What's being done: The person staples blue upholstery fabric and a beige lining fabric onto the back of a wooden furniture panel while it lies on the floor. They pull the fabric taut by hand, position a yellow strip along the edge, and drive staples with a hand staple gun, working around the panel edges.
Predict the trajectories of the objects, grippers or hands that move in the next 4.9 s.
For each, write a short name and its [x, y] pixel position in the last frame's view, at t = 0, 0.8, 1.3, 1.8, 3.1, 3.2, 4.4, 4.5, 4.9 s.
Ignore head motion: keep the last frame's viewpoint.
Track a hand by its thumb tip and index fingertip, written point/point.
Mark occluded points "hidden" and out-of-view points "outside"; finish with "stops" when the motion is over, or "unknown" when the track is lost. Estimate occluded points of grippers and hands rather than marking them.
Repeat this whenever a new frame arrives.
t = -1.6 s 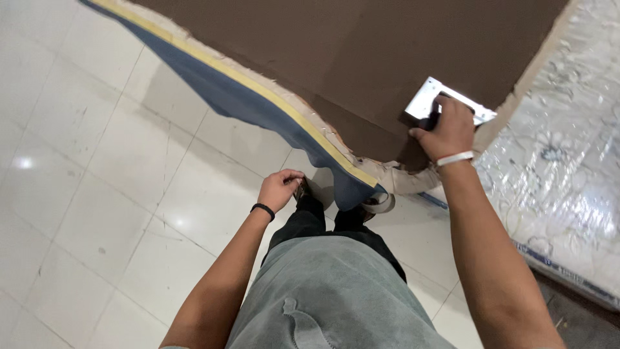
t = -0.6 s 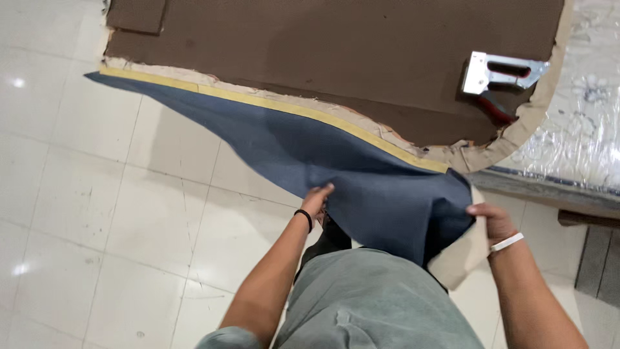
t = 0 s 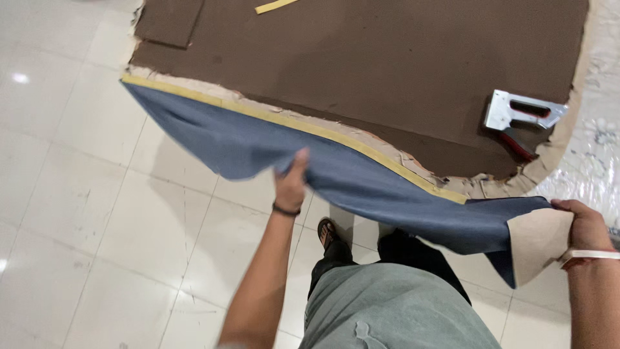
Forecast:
silver staple gun with red and black handle: [521, 115] [521, 115] [521, 115] [521, 115] [521, 115] [521, 115] [495, 85] [466, 69] [431, 49]
blue and beige upholstery fabric: [349, 179] [349, 131] [368, 130] [355, 126] [353, 120] [349, 117] [338, 122] stops
left hand: [303, 153]/[310, 161] [359, 51]/[349, 90] [358, 148]/[330, 149] [403, 129]/[368, 125] [418, 111]/[386, 100] [422, 108]/[390, 95] [435, 74]/[403, 59] stops
right hand: [559, 203]/[547, 204] [358, 125]/[355, 119] [393, 100]/[399, 103] [413, 100]/[409, 105] [423, 65]/[430, 61] [423, 66]/[429, 61] [513, 111]/[498, 91] [494, 83]/[473, 72] [445, 58]/[446, 51]

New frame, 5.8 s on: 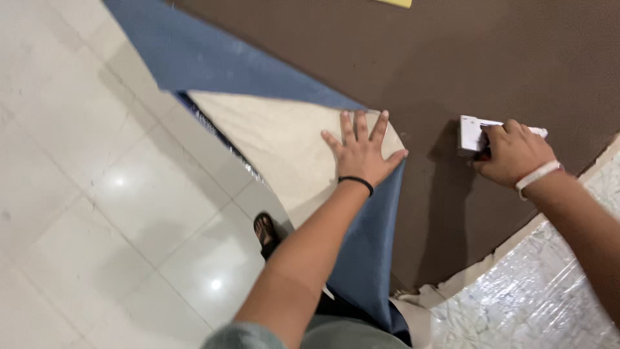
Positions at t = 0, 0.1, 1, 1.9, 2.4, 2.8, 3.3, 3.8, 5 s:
silver staple gun with red and black handle: [489, 136] [487, 147] [487, 153] stops
blue and beige upholstery fabric: [286, 141] [285, 145] [342, 172] [309, 141] [303, 128] [291, 128] [299, 131] [286, 132] [281, 123]
left hand: [405, 152]/[383, 110] [406, 149]/[383, 109] [404, 281]/[398, 265] [299, 176]/[263, 161] [291, 174]/[257, 161] [292, 168]/[255, 158] [328, 127]/[297, 106] [339, 127]/[328, 110] [354, 101]/[335, 57]
right hand: [471, 165]/[491, 134] [461, 173]/[488, 139] [397, 198]/[393, 200] [333, 130]/[351, 72] [327, 105]/[333, 108] [307, 124]/[333, 121] [324, 111]/[334, 105] [336, 109]/[342, 94] [344, 57]/[362, 71]

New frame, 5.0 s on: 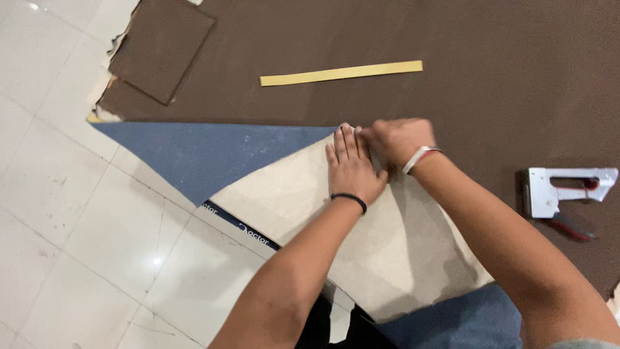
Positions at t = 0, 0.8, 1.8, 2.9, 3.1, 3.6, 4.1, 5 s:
silver staple gun with red and black handle: [567, 194] [558, 193] [402, 180] [430, 225] [433, 206] [423, 222] [409, 242] [184, 236]
blue and beige upholstery fabric: [325, 208] [336, 239] [332, 255] [349, 247] [349, 247] [349, 245] [347, 229] [404, 190]
left hand: [389, 164]/[356, 128] [386, 148]/[382, 117] [392, 155]/[390, 122] [391, 146]/[389, 118] [392, 149]/[390, 119] [391, 149]/[389, 121] [394, 144]/[383, 112] [186, 226]/[193, 211]
right hand: [368, 130]/[390, 137] [515, 244]/[562, 199] [389, 205]/[407, 205] [415, 224]/[423, 234] [424, 219]/[433, 225] [411, 232]/[413, 237] [411, 251]/[404, 232] [241, 229]/[235, 207]

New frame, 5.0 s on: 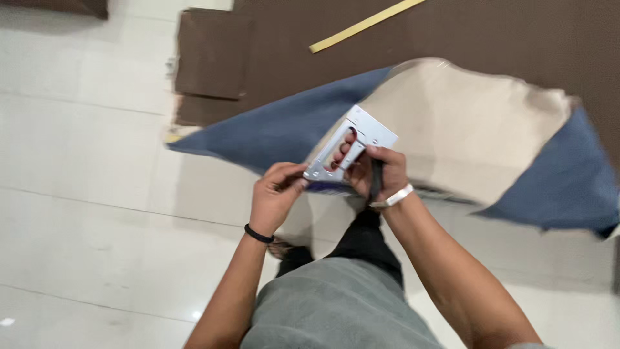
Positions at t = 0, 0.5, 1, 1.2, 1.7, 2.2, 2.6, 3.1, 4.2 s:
silver staple gun with red and black handle: [352, 150] [154, 160] outside outside outside outside outside outside outside
left hand: [306, 183]/[307, 168] [128, 198]/[116, 179] outside outside outside outside outside outside outside
right hand: [371, 149]/[351, 141] [171, 155]/[158, 145] outside outside outside outside outside outside outside

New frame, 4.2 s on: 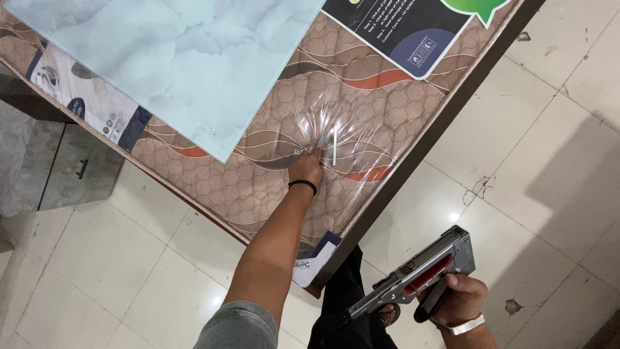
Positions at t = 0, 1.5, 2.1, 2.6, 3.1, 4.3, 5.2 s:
silver staple gun with red and black handle: [428, 271] outside outside outside outside outside outside
strip of metal staples: [321, 142] outside outside outside hidden hidden hidden
left hand: [317, 160]/[318, 152] outside outside outside outside outside outside
right hand: [451, 276]/[429, 253] outside outside outside outside outside outside

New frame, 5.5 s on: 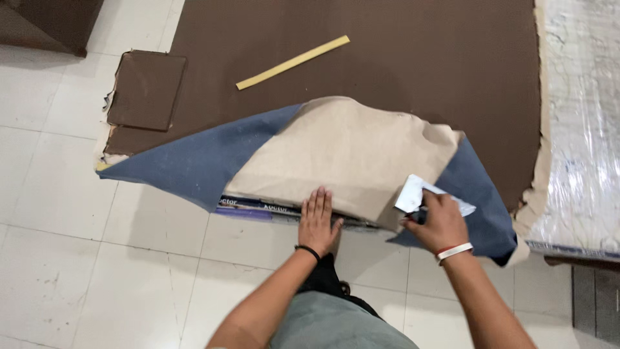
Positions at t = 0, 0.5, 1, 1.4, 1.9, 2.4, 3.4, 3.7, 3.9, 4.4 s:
silver staple gun with red and black handle: [426, 201] [442, 179] [442, 179] [442, 179] [442, 179] [442, 179] [433, 173] [437, 176] [434, 154] [373, 95]
blue and beige upholstery fabric: [329, 160] [329, 160] [337, 166] [334, 169] [338, 172] [337, 170] [308, 170] [307, 171] [310, 170] [326, 174]
left hand: [342, 221]/[327, 191] [346, 211]/[318, 197] [336, 205]/[307, 211] [339, 207]/[310, 212] [339, 207]/[309, 213] [341, 211]/[311, 214] [383, 121]/[351, 110] [385, 119]/[351, 107] stops
right hand: [404, 223]/[423, 191] [413, 155]/[415, 133] [369, 118]/[371, 109] [373, 117]/[378, 111] [375, 107]/[368, 101] [362, 123]/[361, 105] [427, 215]/[432, 174] [439, 220]/[437, 174] [459, 168]/[440, 150] [387, 88]/[378, 90]

